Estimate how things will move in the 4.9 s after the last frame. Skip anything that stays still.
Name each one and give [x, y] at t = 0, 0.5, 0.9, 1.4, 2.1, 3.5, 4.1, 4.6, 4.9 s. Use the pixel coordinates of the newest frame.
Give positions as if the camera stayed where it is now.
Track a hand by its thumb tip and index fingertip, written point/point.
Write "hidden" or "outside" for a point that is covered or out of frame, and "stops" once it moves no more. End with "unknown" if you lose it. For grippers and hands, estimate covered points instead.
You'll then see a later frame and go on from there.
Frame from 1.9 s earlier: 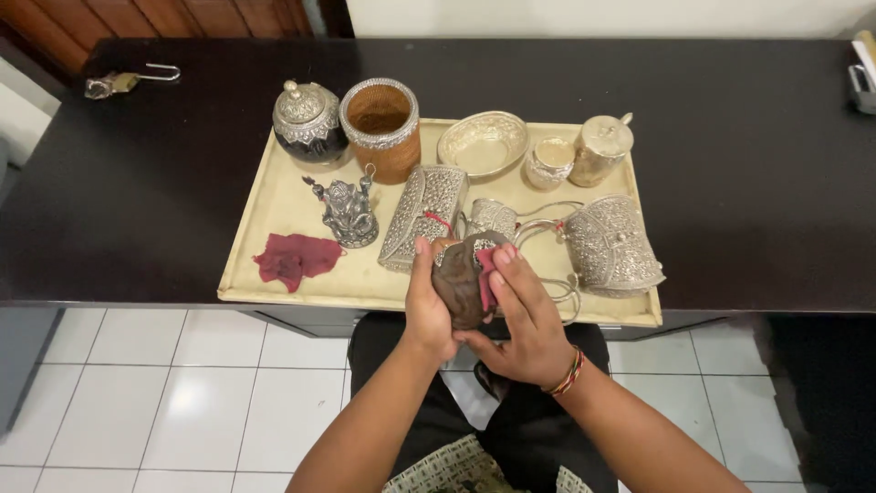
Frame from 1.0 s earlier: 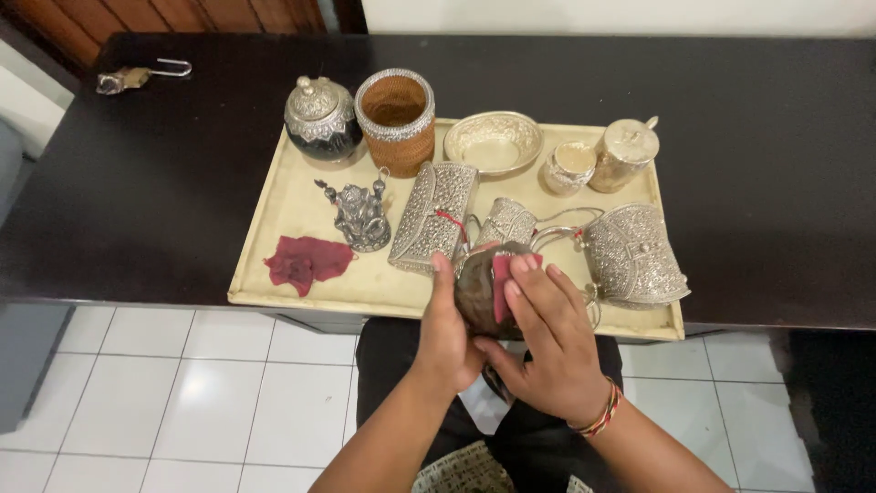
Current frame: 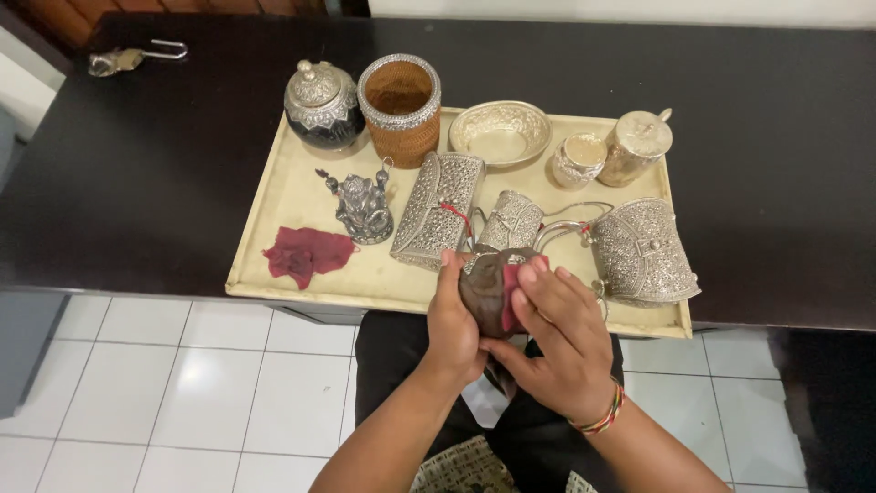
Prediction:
dark wooden figurine with silver ornaments: [494, 292] [496, 293] [493, 293] [511, 303] [502, 301] [504, 302] stops
red polishing cloth: [513, 290] [513, 299] [515, 292] [537, 299] [513, 288] [524, 304] [524, 312] [533, 297] [524, 287]
left hand: [445, 254]/[481, 261] [449, 255]/[488, 264] [447, 258]/[483, 266] [500, 326]/[494, 250] [515, 328]/[493, 264] [525, 331]/[491, 271] [530, 332]/[494, 271] [531, 327]/[492, 272] [545, 340]/[492, 271]
right hand: [480, 344]/[513, 294] [483, 348]/[514, 298] [482, 344]/[511, 266] [506, 352]/[535, 281] [494, 342]/[511, 276] [507, 352]/[525, 299] [517, 340]/[521, 288] [523, 311]/[517, 299] [524, 279]/[521, 264]

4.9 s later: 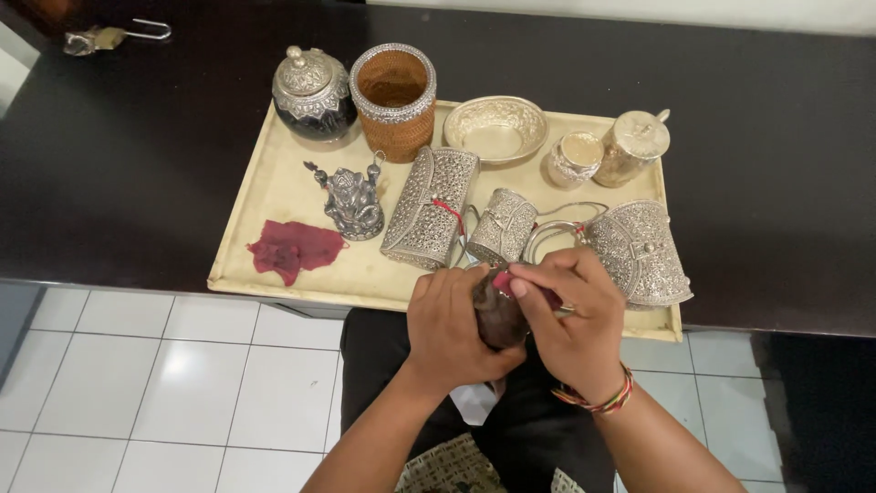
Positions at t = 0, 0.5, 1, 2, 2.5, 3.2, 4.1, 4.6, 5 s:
red polishing cloth: [517, 288] [526, 289] [527, 286] [527, 288] [542, 283] [535, 261] [523, 280] [530, 283] [526, 271]
left hand: [537, 342]/[485, 270] [538, 345]/[486, 272] [532, 339]/[487, 270] [539, 347]/[491, 269] [534, 337]/[487, 268] [536, 337]/[486, 269] [514, 318]/[488, 265] [515, 317]/[488, 264] [521, 329]/[488, 268]
right hand: [517, 280]/[515, 265] [510, 288]/[513, 270] [520, 285]/[549, 255] [522, 278]/[541, 246] [532, 281]/[546, 251] [529, 261]/[577, 224] [492, 307]/[507, 265] [499, 311]/[511, 286] [521, 298]/[497, 256]

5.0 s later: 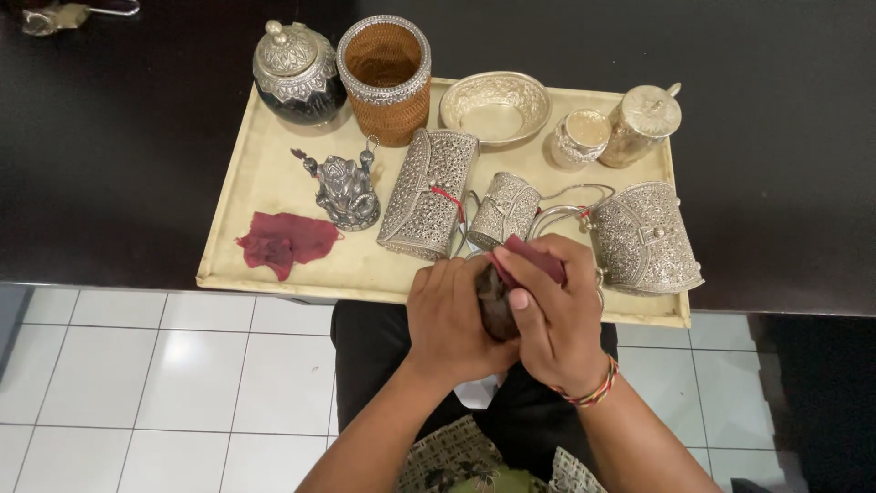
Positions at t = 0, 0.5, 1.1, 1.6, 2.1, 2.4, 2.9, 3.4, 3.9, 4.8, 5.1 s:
red polishing cloth: [530, 263] [533, 274] [532, 277] [532, 273] [544, 290] [551, 261] [527, 280] [524, 269] [531, 278] stops
left hand: [524, 321]/[488, 258] [510, 312]/[488, 256] [509, 313]/[488, 255] [504, 312]/[489, 257] [520, 317]/[490, 255] [534, 334]/[489, 256] stops
right hand: [525, 292]/[499, 247] [498, 305]/[506, 264] [491, 306]/[528, 248] [480, 310]/[504, 249] [504, 310]/[534, 256] [546, 294]/[539, 247] [519, 293]/[527, 259] [520, 276]/[525, 249] [507, 273]/[511, 263] [515, 292]/[510, 257] [504, 273]/[507, 258]

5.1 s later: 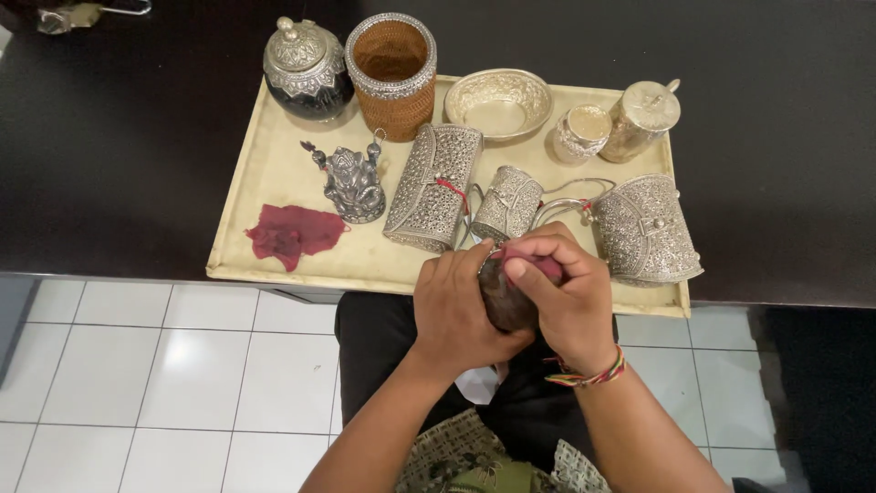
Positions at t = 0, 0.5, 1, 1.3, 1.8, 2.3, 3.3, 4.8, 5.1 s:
red polishing cloth: [535, 268] [534, 264] [527, 272] [524, 264] [526, 255] [542, 260] [547, 269] [622, 258] [587, 302]
left hand: [540, 325]/[486, 242] [540, 325]/[492, 245] [536, 326]/[490, 244] [542, 325]/[489, 242] [538, 325]/[489, 238] [541, 336]/[497, 244] [519, 326]/[494, 236] [512, 335]/[495, 241] [511, 333]/[494, 242]
right hand: [509, 264]/[511, 249] [515, 258]/[513, 248] [507, 282]/[509, 249] [524, 267]/[510, 243] [534, 260]/[530, 251] [540, 262]/[541, 248] [535, 289]/[534, 229] [591, 267]/[616, 234] [576, 313]/[579, 219]

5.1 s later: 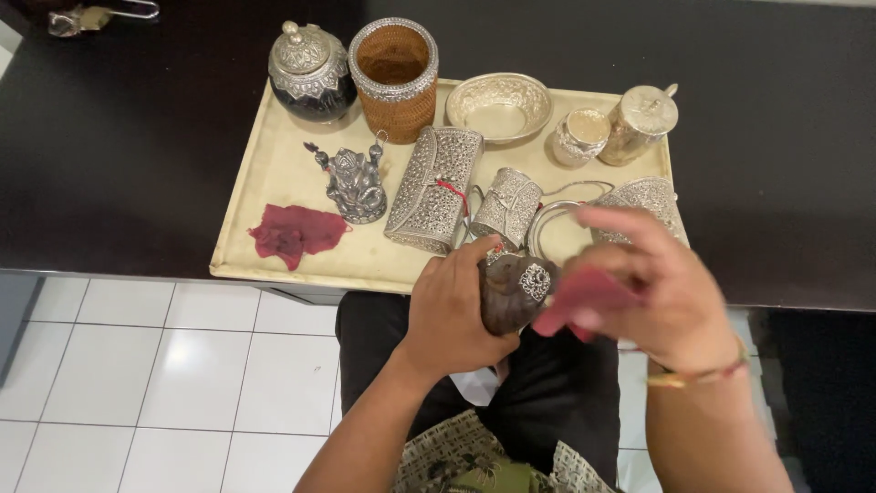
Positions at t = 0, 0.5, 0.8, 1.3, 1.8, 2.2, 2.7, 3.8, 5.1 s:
red polishing cloth: [584, 300] [555, 295] [536, 277] [527, 264] [527, 298] [542, 317] [534, 314] [518, 325] [508, 310]
left hand: [510, 333]/[493, 242] [515, 333]/[496, 244] [512, 330]/[496, 243] [512, 333]/[495, 242] [514, 320]/[477, 242] [531, 339]/[484, 268] [540, 354]/[494, 248] [450, 267]/[488, 219] [459, 285]/[494, 242]
right hand: [573, 311]/[576, 218] [569, 302]/[565, 267] [535, 280]/[541, 247] [533, 266]/[527, 255] [521, 295]/[525, 263] [545, 318]/[543, 288] [533, 300]/[548, 246] [498, 336]/[541, 221] [495, 307]/[521, 250]

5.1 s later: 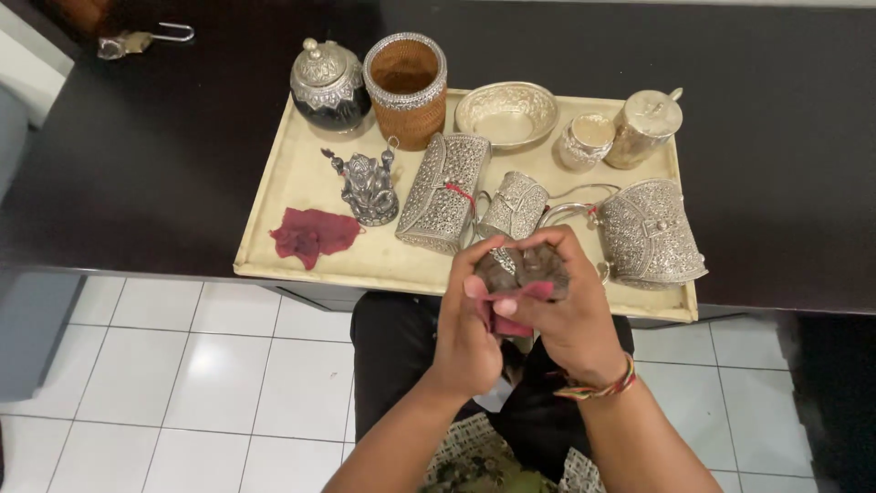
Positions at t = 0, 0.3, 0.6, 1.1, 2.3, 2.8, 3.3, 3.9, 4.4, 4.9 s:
dark wooden figurine with silver ornaments: [519, 277] [515, 276] [510, 280] [507, 285] [497, 265] [468, 257] [471, 267] [458, 259] [456, 270] [465, 284]
red polishing cloth: [512, 307] [538, 313] [503, 326] [531, 331] [510, 291] [490, 299] [513, 272] [499, 282] [503, 280] [485, 231]
left hand: [462, 279]/[497, 240] [453, 265]/[500, 238] [449, 265]/[491, 241] [445, 247]/[498, 231] [441, 251]/[491, 232] [416, 241]/[448, 227] [421, 246]/[450, 233] [412, 240]/[430, 230] [401, 250]/[428, 232] [413, 261]/[446, 243]
right hand: [499, 303]/[524, 249] [505, 333]/[517, 235] [490, 347]/[509, 243] [503, 356]/[513, 240] [510, 315]/[514, 296] [459, 396]/[494, 314] [468, 363]/[527, 261] [480, 352]/[505, 264] [519, 342]/[498, 263] [477, 338]/[506, 260]

